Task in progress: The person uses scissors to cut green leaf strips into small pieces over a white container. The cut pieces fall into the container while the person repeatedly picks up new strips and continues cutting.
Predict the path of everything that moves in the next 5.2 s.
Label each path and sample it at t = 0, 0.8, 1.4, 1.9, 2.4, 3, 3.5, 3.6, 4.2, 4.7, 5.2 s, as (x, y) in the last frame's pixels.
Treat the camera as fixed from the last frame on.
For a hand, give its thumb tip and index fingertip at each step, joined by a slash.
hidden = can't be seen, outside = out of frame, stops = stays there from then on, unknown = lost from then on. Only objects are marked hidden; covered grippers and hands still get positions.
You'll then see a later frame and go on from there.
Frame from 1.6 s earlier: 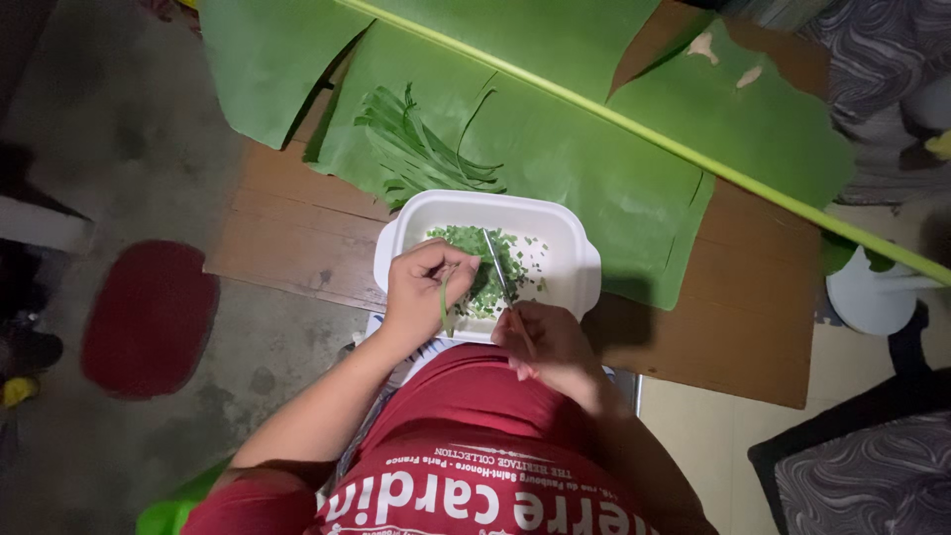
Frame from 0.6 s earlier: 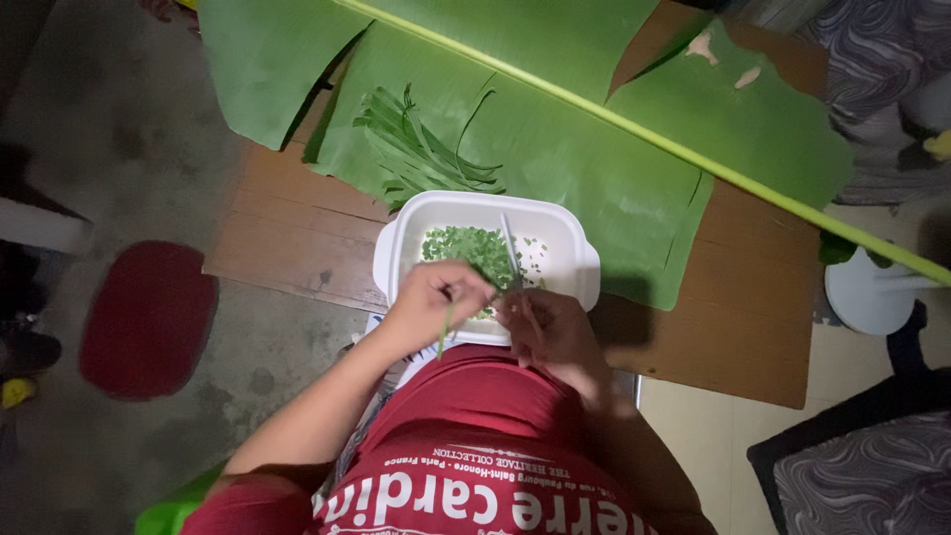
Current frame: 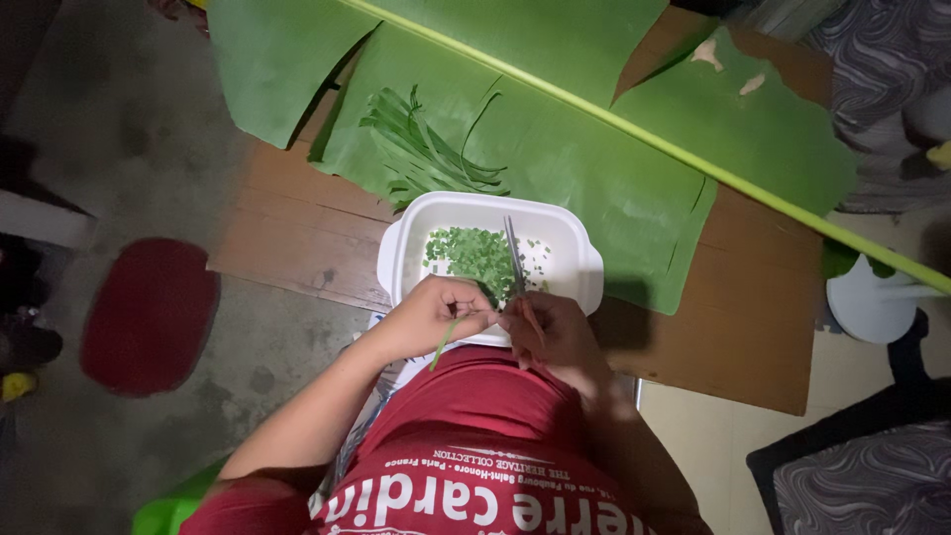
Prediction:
green leaf strip: (462, 314) (434, 287) (435, 274) (437, 276) (442, 280) (444, 280) (445, 280) (445, 280) (445, 278) (462, 314) (458, 266)
left hand: (491, 323)/(487, 328) (461, 291)/(463, 293) (457, 271)/(457, 270) (460, 272)/(460, 269) (467, 274)/(467, 272) (469, 275)/(470, 272) (473, 274)/(471, 275) (473, 274)/(471, 275) (474, 274)/(473, 276) (488, 324)/(487, 327) (443, 274)/(450, 270)
right hand: (503, 319)/(505, 327) (510, 325)/(507, 315) (517, 361)/(499, 315) (518, 366)/(497, 313) (505, 335)/(496, 321) (503, 334)/(498, 331) (503, 349)/(499, 339) (504, 342)/(500, 337) (503, 339)/(498, 332) (503, 322)/(503, 324) (520, 335)/(511, 308)

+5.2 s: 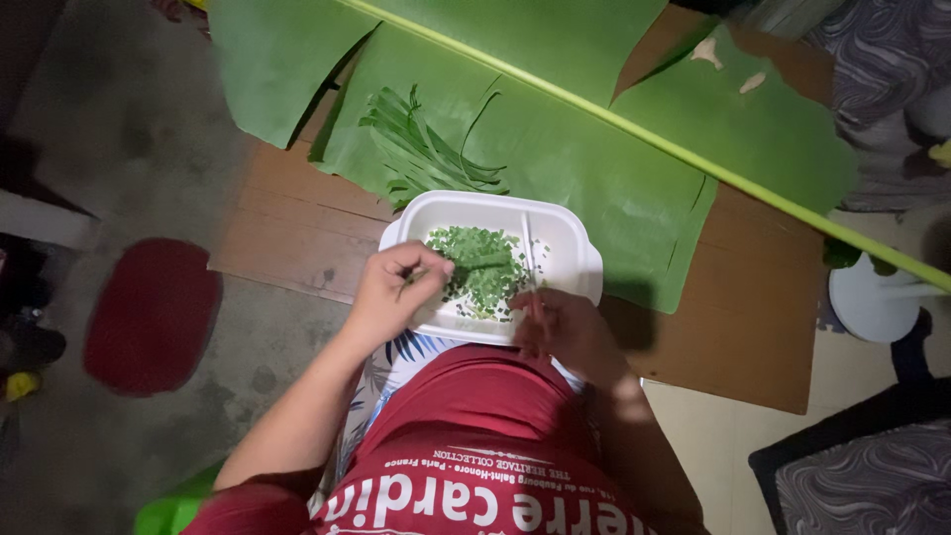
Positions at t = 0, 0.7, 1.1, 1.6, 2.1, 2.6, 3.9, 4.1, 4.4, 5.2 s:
orange-handled scissors: (532, 279) (515, 284) (514, 290) (514, 295) (514, 296) (512, 298) (503, 302) (508, 300) (514, 291) (533, 280)
green leaf strip: (458, 266) (460, 268) (459, 266) (458, 268) (455, 268) (447, 271) (444, 277) (443, 276) (469, 315) (461, 284)
left hand: (443, 274)/(450, 270) (453, 274)/(452, 271) (450, 275)/(456, 270) (455, 275)/(458, 271) (457, 274)/(460, 271) (458, 276)/(463, 271) (466, 278)/(469, 274) (465, 277)/(468, 274) (482, 325)/(485, 326) (448, 289)/(453, 289)
right hand: (521, 335)/(512, 308) (510, 326)/(503, 320) (510, 339)/(506, 323) (510, 344)/(507, 333) (510, 346)/(508, 335) (509, 348)/(510, 343) (499, 345)/(502, 344) (502, 343)/(499, 341) (503, 327)/(503, 329) (513, 321)/(509, 313)

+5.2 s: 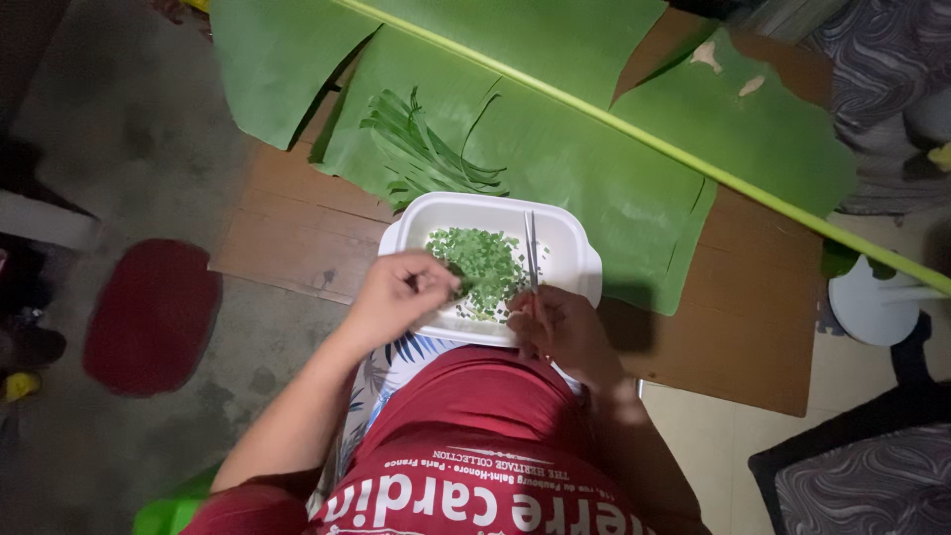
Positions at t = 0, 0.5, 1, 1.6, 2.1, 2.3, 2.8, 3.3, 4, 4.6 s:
orange-handled scissors: (533, 279) (508, 291) (514, 291) (514, 291) (511, 293) (510, 297) (509, 298) (509, 302) (501, 303) (511, 293)
green leaf strip: (461, 284) (459, 265) (464, 266) (464, 266) (466, 266) (466, 267) (469, 267) (469, 269) (470, 270) (488, 318)
left hand: (448, 289)/(453, 289) (441, 269)/(441, 270) (447, 274)/(445, 277) (453, 274)/(448, 279) (454, 275)/(456, 276) (454, 274)/(456, 273) (456, 278)/(459, 275) (458, 277)/(461, 276) (464, 276)/(464, 277) (482, 325)/(484, 326)
right hand: (513, 321)/(509, 312) (509, 347)/(501, 325) (505, 331)/(504, 328) (506, 330)/(504, 332) (506, 330)/(502, 331) (506, 348)/(502, 335) (500, 346)/(504, 343) (498, 344)/(505, 345) (497, 348)/(501, 345) (505, 327)/(499, 329)

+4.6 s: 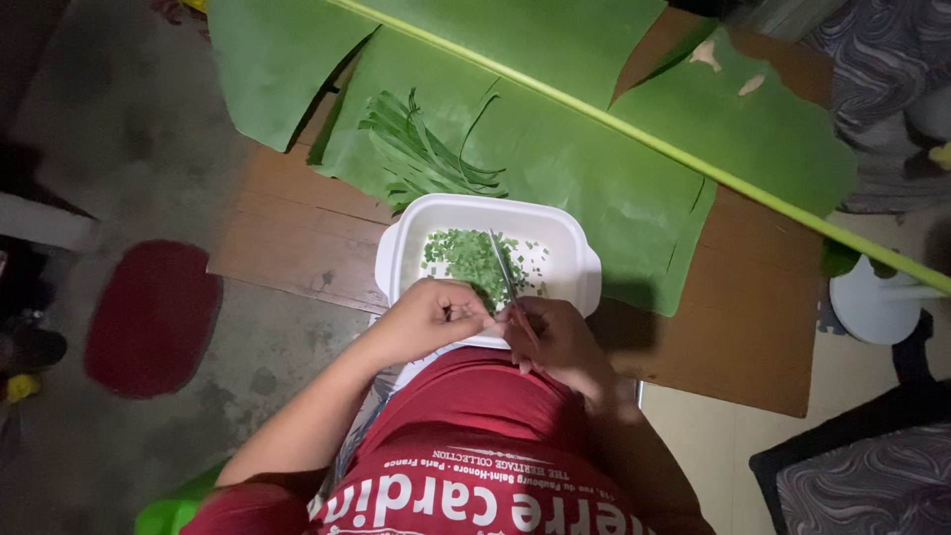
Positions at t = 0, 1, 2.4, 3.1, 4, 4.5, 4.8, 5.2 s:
orange-handled scissors: (511, 293) (529, 280) (507, 294) stops
green leaf strip: (487, 318) (480, 299) (475, 268) stops
left hand: (482, 326)/(484, 327) (466, 304)/(468, 305) (460, 274)/(462, 274) (460, 269)/(459, 273) (470, 274)/(469, 275) stops

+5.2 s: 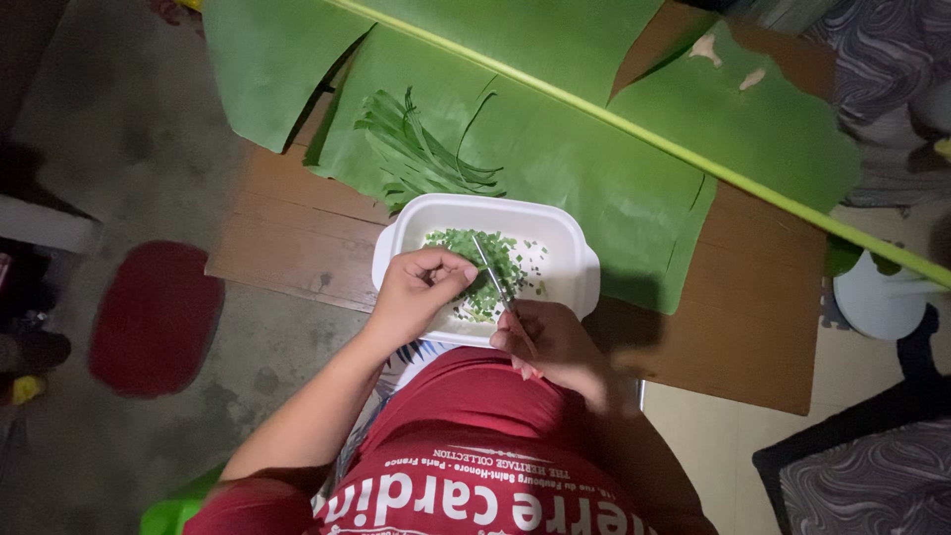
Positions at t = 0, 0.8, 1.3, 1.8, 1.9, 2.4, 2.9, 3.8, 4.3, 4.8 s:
orange-handled scissors: (504, 299) (502, 300) (502, 301) (499, 302) (502, 300) (513, 294) (518, 298) (518, 296) (521, 289) (520, 282)
green leaf strip: (461, 141) (461, 141) (461, 141) (461, 141) (461, 141) (461, 141) (464, 136) (469, 121) (435, 183) (471, 245)
left hand: (470, 277)/(474, 276) (472, 277)/(475, 277) (472, 273)/(475, 274) (474, 278)/(475, 278) (473, 276)/(474, 278) (470, 279)/(458, 284) (471, 162)/(463, 152) (464, 123)/(466, 114) (431, 178)/(442, 175) (462, 249)/(466, 249)
right hand: (497, 340)/(502, 339) (490, 342)/(503, 347) (498, 346)/(505, 346) (492, 341)/(508, 345) (496, 337)/(511, 345) (496, 332)/(508, 332) (501, 331)/(509, 329) (499, 327)/(507, 324) (504, 322)/(508, 314) (508, 319)/(509, 324)

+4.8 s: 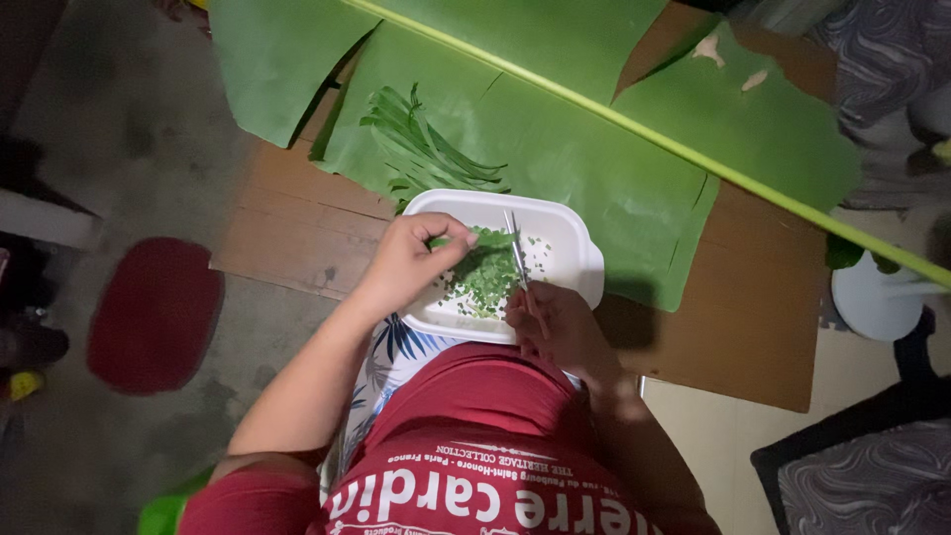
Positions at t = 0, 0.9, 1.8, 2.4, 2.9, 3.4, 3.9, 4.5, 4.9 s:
green leaf strip: (475, 239) (457, 249) (453, 251) (451, 255) (451, 256) (452, 259) (459, 300) (438, 292) (446, 249)
left hand: (466, 244)/(469, 245) (476, 253)/(476, 256) (478, 252)/(476, 256) (479, 255)/(481, 257) (483, 254)/(483, 256) (483, 255)/(485, 258) (490, 311)/(489, 313) (463, 302)/(460, 307) (439, 255)/(446, 256)
right hand: (511, 315)/(512, 319) (507, 319)/(511, 324) (511, 319)/(514, 331) (506, 329)/(511, 332) (504, 328)/(509, 334) (505, 332)/(503, 333) (500, 321)/(500, 322) (511, 319)/(513, 325) (524, 353)/(501, 315)

